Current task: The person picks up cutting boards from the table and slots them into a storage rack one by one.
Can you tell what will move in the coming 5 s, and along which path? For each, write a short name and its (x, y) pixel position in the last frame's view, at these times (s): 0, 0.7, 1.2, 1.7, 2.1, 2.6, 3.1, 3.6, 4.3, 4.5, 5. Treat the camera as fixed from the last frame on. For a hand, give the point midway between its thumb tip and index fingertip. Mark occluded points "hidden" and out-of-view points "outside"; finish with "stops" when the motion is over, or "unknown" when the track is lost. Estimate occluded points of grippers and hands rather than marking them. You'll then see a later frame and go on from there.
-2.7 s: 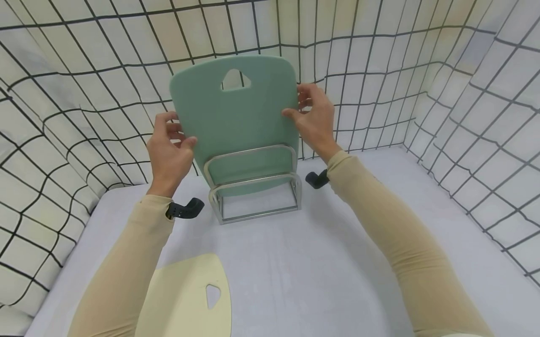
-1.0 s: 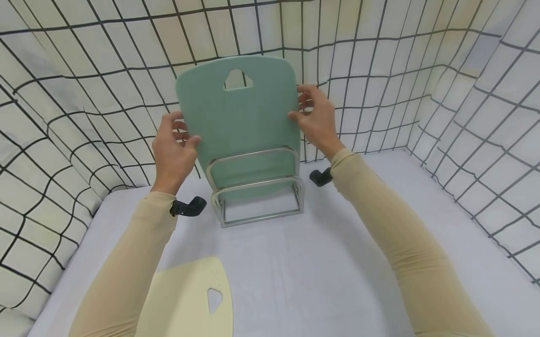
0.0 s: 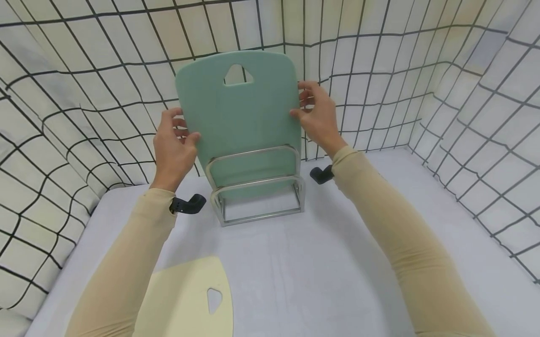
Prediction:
left hand: (181, 122) (182, 120) (182, 120) (182, 120) (182, 120) (176, 127) (172, 151) (169, 179) (184, 217) (184, 225) (186, 242)
right hand: (283, 100) (283, 99) (283, 100) (283, 101) (284, 104) (285, 111) (275, 128) (259, 162) (236, 216) (232, 226) (228, 238)

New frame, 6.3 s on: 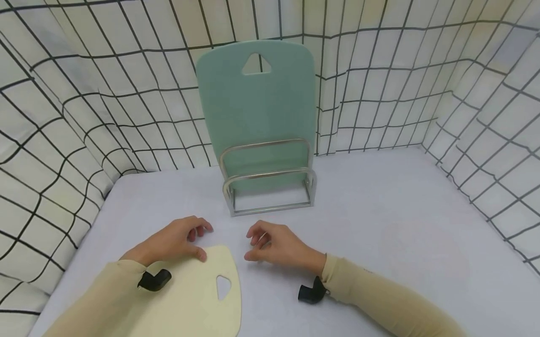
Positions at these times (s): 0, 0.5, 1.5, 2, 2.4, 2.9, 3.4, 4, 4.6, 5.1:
cream cutting board: (170, 300) (170, 300) (176, 293) (176, 292) (175, 292) (175, 290) (175, 289) stops
left hand: (201, 243) (200, 244) (190, 237) (185, 235) (184, 235) (183, 233) (182, 234) (181, 232) (181, 230) (178, 229)
right hand: (239, 248) (232, 265) (233, 276) (232, 267) (232, 278) (230, 266) (231, 272) (229, 268) (230, 265) (226, 262)

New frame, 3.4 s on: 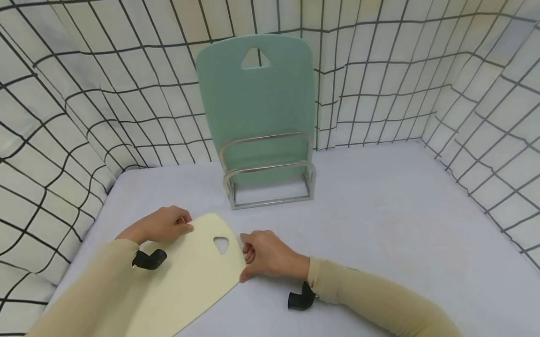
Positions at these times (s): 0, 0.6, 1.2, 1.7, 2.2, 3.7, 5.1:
cream cutting board: (177, 280) (177, 279) (177, 278) (175, 277) (176, 274) (170, 269) (179, 256)
left hand: (184, 228) (183, 226) (183, 224) (179, 223) (179, 220) (172, 211) (166, 197)
right hand: (232, 264) (230, 260) (230, 257) (226, 255) (225, 250) (227, 237) (229, 232)

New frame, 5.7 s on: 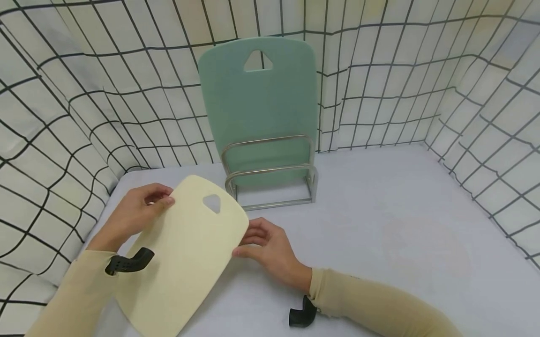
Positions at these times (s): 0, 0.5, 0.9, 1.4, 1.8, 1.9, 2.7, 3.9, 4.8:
cream cutting board: (181, 256) (184, 251) (189, 247) (192, 242) (192, 240) (191, 240) (190, 236) (192, 232) (189, 220)
left hand: (166, 195) (157, 192) (154, 191) (152, 190) (152, 189) (151, 190) (146, 191) (142, 198) (133, 196)
right hand: (227, 240) (228, 236) (232, 228) (235, 220) (233, 223) (232, 224) (232, 223) (236, 218) (233, 205)

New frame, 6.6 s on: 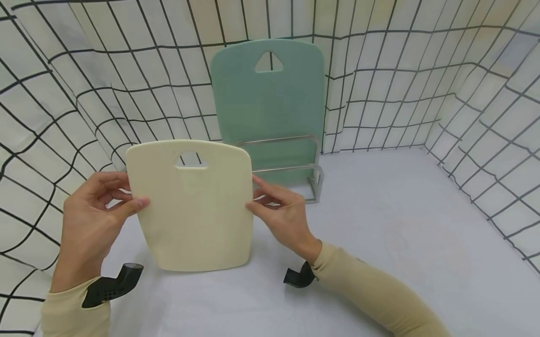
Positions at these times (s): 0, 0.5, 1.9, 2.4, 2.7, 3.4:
cream cutting board: (194, 208) (192, 204) (186, 190) (182, 187) (179, 184) (175, 177)
left hand: (133, 190) (132, 187) (122, 177) (118, 172) (116, 170) (109, 165)
right hand: (241, 191) (238, 186) (232, 172) (229, 166) (227, 164) (222, 157)

